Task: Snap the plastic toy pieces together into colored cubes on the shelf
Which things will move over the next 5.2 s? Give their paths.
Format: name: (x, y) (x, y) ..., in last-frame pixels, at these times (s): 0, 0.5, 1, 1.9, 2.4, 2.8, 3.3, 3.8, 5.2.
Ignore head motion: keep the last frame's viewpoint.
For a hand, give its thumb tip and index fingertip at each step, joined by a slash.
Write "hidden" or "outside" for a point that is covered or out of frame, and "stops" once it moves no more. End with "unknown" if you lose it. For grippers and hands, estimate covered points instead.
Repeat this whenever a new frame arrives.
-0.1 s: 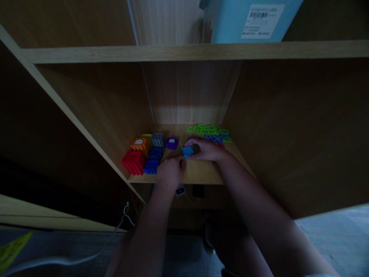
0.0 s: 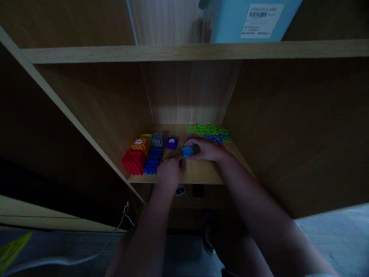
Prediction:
right hand: (189, 159)/(185, 148) (188, 158)/(185, 148) (187, 157)/(184, 147) (186, 157)/(183, 148) (186, 157)/(184, 147) (186, 157)/(184, 147) (187, 155)/(185, 146) (187, 157)/(185, 147) (191, 144)/(193, 141)

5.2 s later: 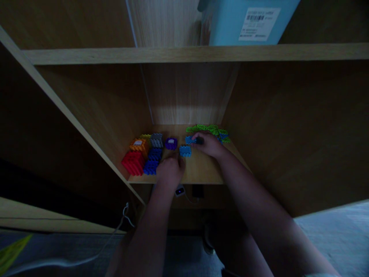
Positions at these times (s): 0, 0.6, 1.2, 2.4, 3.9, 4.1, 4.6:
light blue square piece: (190, 140) (185, 148) (184, 148) hidden hidden hidden hidden
right hand: (191, 145)/(192, 141) (187, 155)/(189, 150) (186, 156)/(188, 151) (187, 150)/(189, 148) (188, 153)/(189, 146) stops

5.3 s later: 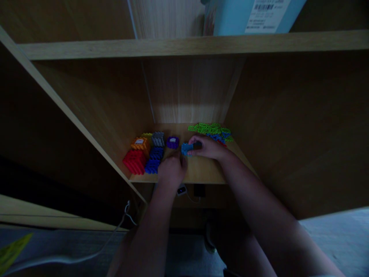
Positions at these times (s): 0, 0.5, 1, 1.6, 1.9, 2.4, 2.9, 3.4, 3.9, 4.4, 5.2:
light blue square piece: hidden (196, 142) (188, 143) (187, 144) (187, 145) (187, 145) hidden hidden hidden hidden hidden
right hand: (188, 151)/(189, 146) (197, 145)/(197, 142) (189, 149)/(191, 142) (188, 151)/(190, 145) (188, 151)/(190, 146) (187, 152)/(189, 146) (189, 146)/(190, 143) (192, 159)/(190, 144) (193, 155)/(190, 143) (192, 156)/(188, 144) (191, 158)/(188, 145)

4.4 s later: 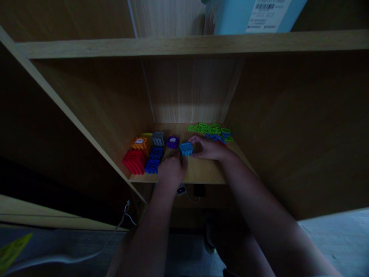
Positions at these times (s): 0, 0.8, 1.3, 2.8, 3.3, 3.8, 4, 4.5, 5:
light blue plastic cube: (186, 148) (186, 150) (186, 150) (170, 153) stops
left hand: (183, 159)/(180, 160) (183, 159)/(180, 159) (183, 159)/(180, 160) outside unknown
right hand: (192, 156)/(188, 144) (191, 158)/(188, 145) (191, 158)/(187, 145) (172, 162)/(175, 142) (204, 140)/(205, 135) (209, 141)/(211, 140) (213, 141)/(211, 140) (203, 144)/(201, 144) (217, 140)/(221, 141)

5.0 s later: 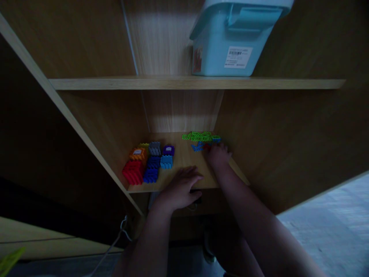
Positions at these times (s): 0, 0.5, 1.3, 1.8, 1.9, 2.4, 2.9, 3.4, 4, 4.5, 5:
red triangle piece: hidden hidden (192, 164) (192, 162) (191, 161) (185, 159) (185, 160) (189, 162) (194, 165) (187, 159) (185, 158)
red triangle piece: hidden hidden (206, 164) (206, 164) (206, 164) (206, 164) (209, 171) (205, 176) (201, 175) (191, 164) (188, 163)
left hand: (200, 195)/(205, 180) (200, 193)/(205, 179) (200, 179)/(200, 166) (195, 174)/(196, 168) (194, 174)/(194, 168) (195, 173)/(192, 165) (214, 187)/(210, 171) (199, 174)/(207, 174) (194, 173)/(204, 172) (190, 162)/(188, 160) (186, 160)/(183, 158)
right hand: (209, 148)/(213, 148) (207, 148)/(212, 149) (202, 149)/(197, 151) (204, 146)/(200, 150) (206, 145)/(202, 148) (209, 145)/(206, 149) (203, 147)/(200, 152) (196, 150)/(193, 156) (195, 166)/(195, 167) (193, 159)/(191, 154) (191, 171)/(186, 154)

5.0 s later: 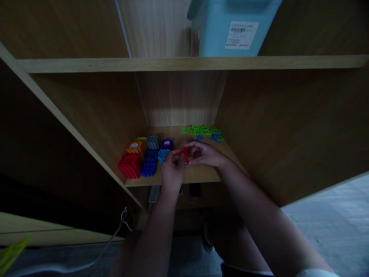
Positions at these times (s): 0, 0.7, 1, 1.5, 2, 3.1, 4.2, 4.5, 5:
red triangle piece: (186, 156) (184, 153) (184, 154) (185, 152) (184, 152) (185, 152) (181, 150) stops
left hand: (184, 154)/(182, 152) (174, 160)/(180, 159) (172, 160)/(179, 161) (178, 161)/(183, 164) (180, 161)/(184, 164) (183, 164)/(183, 167) stops
right hand: (189, 165)/(184, 148) (182, 159)/(187, 150) (183, 159)/(188, 151) (188, 158)/(187, 147) (188, 159)/(185, 148) (190, 158)/(187, 151) (185, 154)/(183, 150) (189, 150)/(189, 146) (182, 150)/(185, 144)

